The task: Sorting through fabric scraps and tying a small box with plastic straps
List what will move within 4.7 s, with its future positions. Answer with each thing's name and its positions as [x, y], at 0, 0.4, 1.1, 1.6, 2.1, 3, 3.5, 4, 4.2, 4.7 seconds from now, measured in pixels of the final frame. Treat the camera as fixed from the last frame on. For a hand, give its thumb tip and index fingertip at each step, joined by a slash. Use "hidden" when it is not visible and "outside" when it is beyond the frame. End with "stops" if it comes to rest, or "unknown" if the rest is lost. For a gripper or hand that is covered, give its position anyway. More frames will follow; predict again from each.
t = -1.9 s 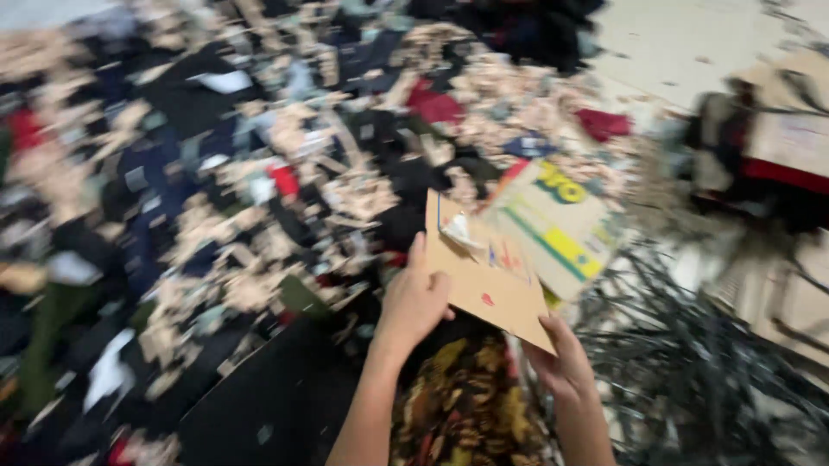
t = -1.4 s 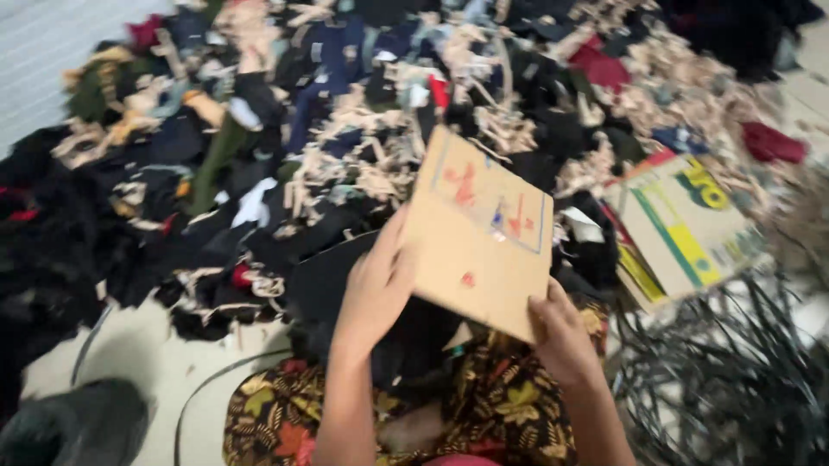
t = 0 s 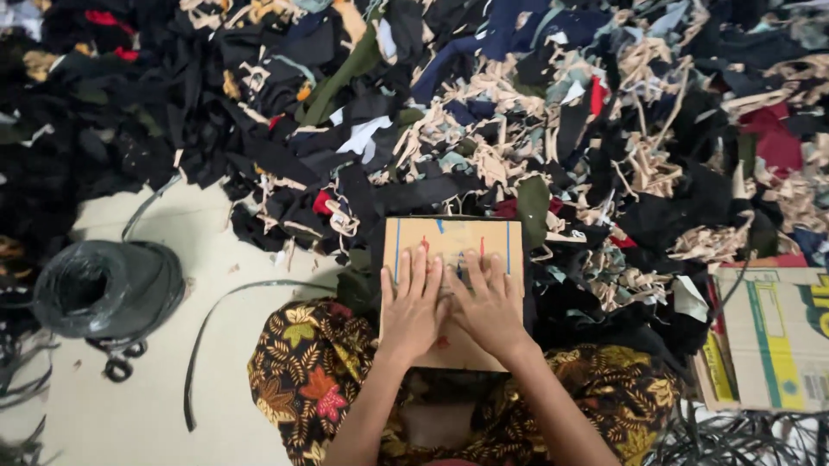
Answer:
black plastic strap: hidden hidden hidden [437, 386] outside [458, 259] [458, 279] [458, 317] [465, 312] [478, 314]
left hand: [449, 303]/[439, 259] [445, 298]/[439, 256] [435, 298]/[458, 270] [437, 288]/[461, 272] [434, 285]/[462, 269] [462, 303]/[459, 301] [462, 308]/[466, 307] [459, 299]/[462, 310] [463, 292]/[461, 304] [474, 293]/[472, 300]
right hand: [452, 314]/[447, 271] [455, 309]/[445, 268] [491, 405]/[462, 403] [452, 424]/[446, 417] outside [434, 153]/[423, 148] [453, 174]/[462, 172] [473, 206]/[480, 201] [444, 204]/[457, 209] [461, 200]/[462, 186]

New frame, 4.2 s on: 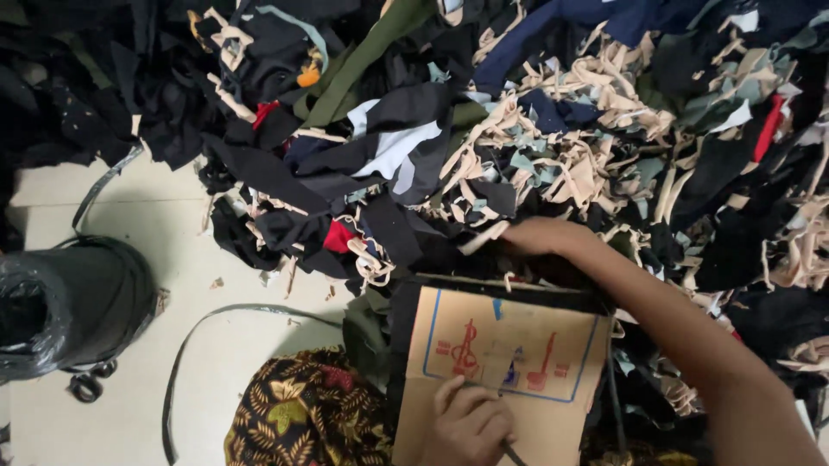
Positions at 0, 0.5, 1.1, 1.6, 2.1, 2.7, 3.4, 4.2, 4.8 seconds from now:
brown cardboard sheet with red and blue print: [501, 383] [502, 384] [503, 386] [498, 402] stops
black plastic strap: [510, 452] [526, 448] [534, 460] [547, 383] [529, 391] [527, 412] [517, 381] [510, 373] [501, 390]
left hand: [511, 418]/[506, 433] [523, 410]/[520, 422] [527, 413]/[516, 421] [510, 411]/[526, 413] [477, 376]/[496, 393] [523, 356]/[520, 352] [510, 365]/[529, 350] [521, 414]/[550, 357] [457, 381]/[450, 371]
right hand: [490, 232]/[502, 227] [511, 221]/[514, 197] [553, 191]/[555, 193] [670, 237]/[691, 217] [595, 460]/[603, 442] outside [516, 388]/[497, 378] [520, 397]/[505, 397] [509, 422]/[510, 420]

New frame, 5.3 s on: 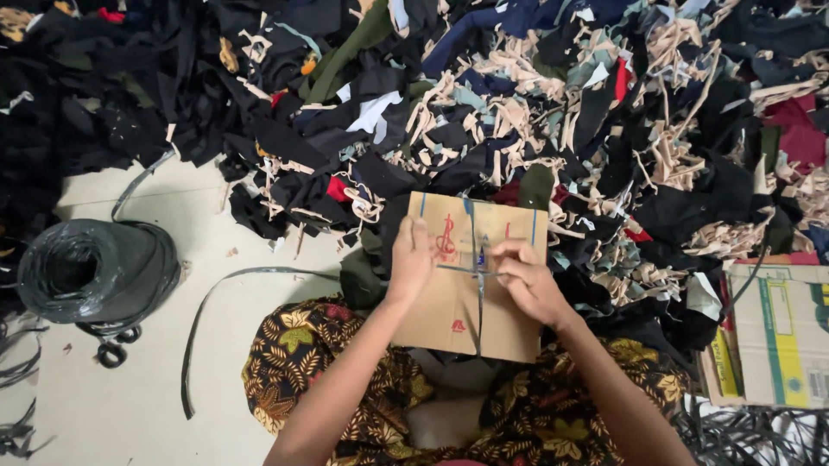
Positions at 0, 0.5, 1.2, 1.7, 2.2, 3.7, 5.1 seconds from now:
black plastic strap: [478, 272] [476, 267] [469, 272] [460, 272] [463, 261] [465, 271] [463, 276]
left hand: [421, 220]/[428, 228] [451, 250]/[439, 252] [448, 252]/[435, 259] [458, 230]/[440, 235] [463, 270]/[460, 255] [461, 280]/[448, 253] [462, 298]/[461, 289]
right hand: [504, 272]/[500, 281] [519, 285]/[526, 282] [518, 285]/[526, 289] [455, 284]/[457, 263] [465, 268]/[460, 259] [469, 264]/[469, 258] [472, 250]/[480, 250]

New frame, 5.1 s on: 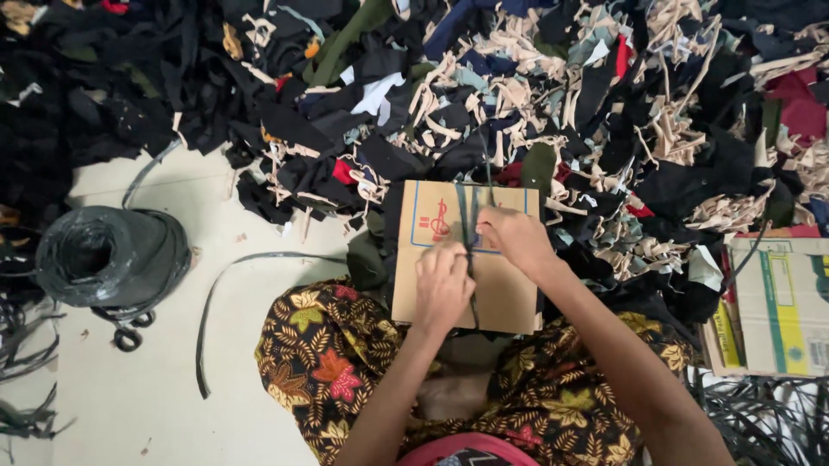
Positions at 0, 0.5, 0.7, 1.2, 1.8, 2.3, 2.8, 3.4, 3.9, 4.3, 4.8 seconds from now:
black plastic strap: [469, 249] [472, 247] [465, 251] [462, 282] stops
black plastic strap: [233, 263] [233, 263] [233, 263] [271, 248] [283, 231] [323, 212] [433, 282] [434, 264] [440, 271] [449, 261] [455, 239]
left hand: [467, 273]/[466, 265] [467, 274]/[467, 265] [467, 271]/[456, 257] [320, 240]/[299, 258] [312, 242]/[308, 243] [350, 237]/[366, 239] [446, 221]/[458, 231] [446, 224]/[452, 227] [466, 227]/[473, 225] [429, 224]/[438, 226] [480, 244]/[483, 258]
right hand: [476, 227]/[484, 228] [505, 176]/[502, 168] [474, 170]/[440, 152] [545, 275]/[537, 269] [577, 245]/[578, 250] [556, 267]/[570, 273] [457, 255]/[478, 263] [473, 317]/[466, 296] [484, 299]/[497, 312] [476, 255]/[502, 256] [434, 217]/[439, 234]

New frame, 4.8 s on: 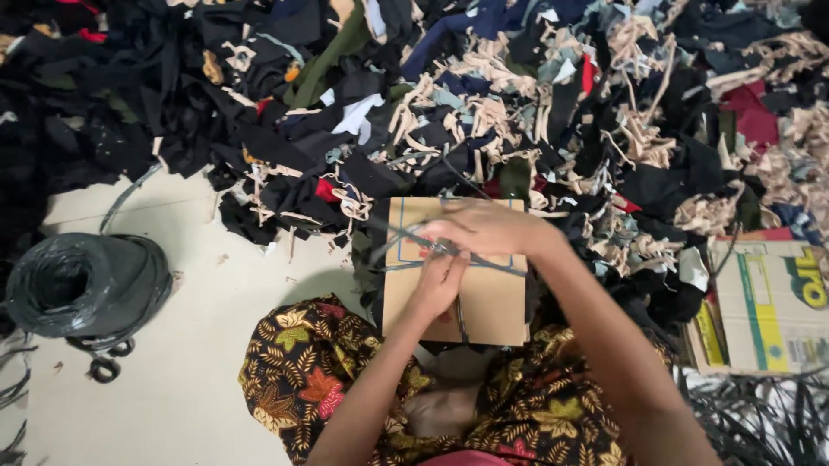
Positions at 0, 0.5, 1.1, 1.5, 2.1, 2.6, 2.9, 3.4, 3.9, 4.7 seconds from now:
black plastic strap: [443, 249] [453, 248] [461, 255] [463, 264] [463, 264] [454, 255] [451, 258] [440, 244] [435, 238] [452, 249]
left hand: [469, 254]/[473, 267] [465, 243]/[473, 243] [461, 262]/[475, 259] [443, 264]/[457, 262] [417, 262]/[426, 269] [423, 237]/[439, 240] [427, 241]/[434, 257] [433, 239]/[430, 236] [440, 244]/[440, 250] [444, 240]/[448, 246]
right hand: [422, 228]/[428, 244] [458, 260]/[472, 250] [475, 258]/[471, 248] [513, 235]/[509, 251] [521, 240]/[522, 234] [491, 228]/[484, 238] [485, 227]/[480, 229] [433, 238]/[432, 239] [427, 223]/[423, 212] [467, 248]/[452, 229]

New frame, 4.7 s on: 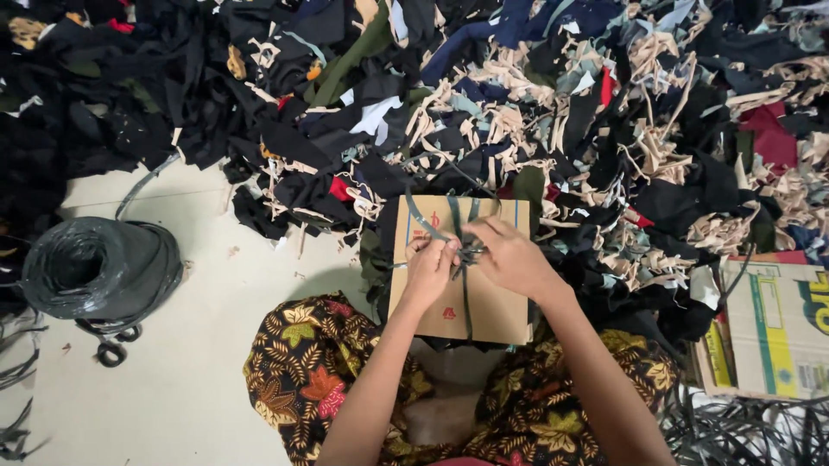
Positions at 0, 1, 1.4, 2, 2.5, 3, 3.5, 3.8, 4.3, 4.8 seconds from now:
left hand: [454, 243]/[458, 249] [456, 254]/[452, 248] [468, 260]/[464, 258] [465, 283]/[464, 277] [471, 284]/[465, 289] [473, 267]/[457, 260] [428, 230]/[429, 217] [426, 236]/[428, 222] [421, 222]/[421, 188] [446, 244]/[445, 229]
right hand: [478, 252]/[464, 232] [467, 258]/[465, 255] [470, 251]/[464, 252] [449, 199]/[464, 204] [440, 204]/[456, 207] [484, 196]/[492, 178] [436, 188]/[449, 164] [440, 191]/[440, 171] [457, 194]/[443, 185] [463, 195]/[449, 193]

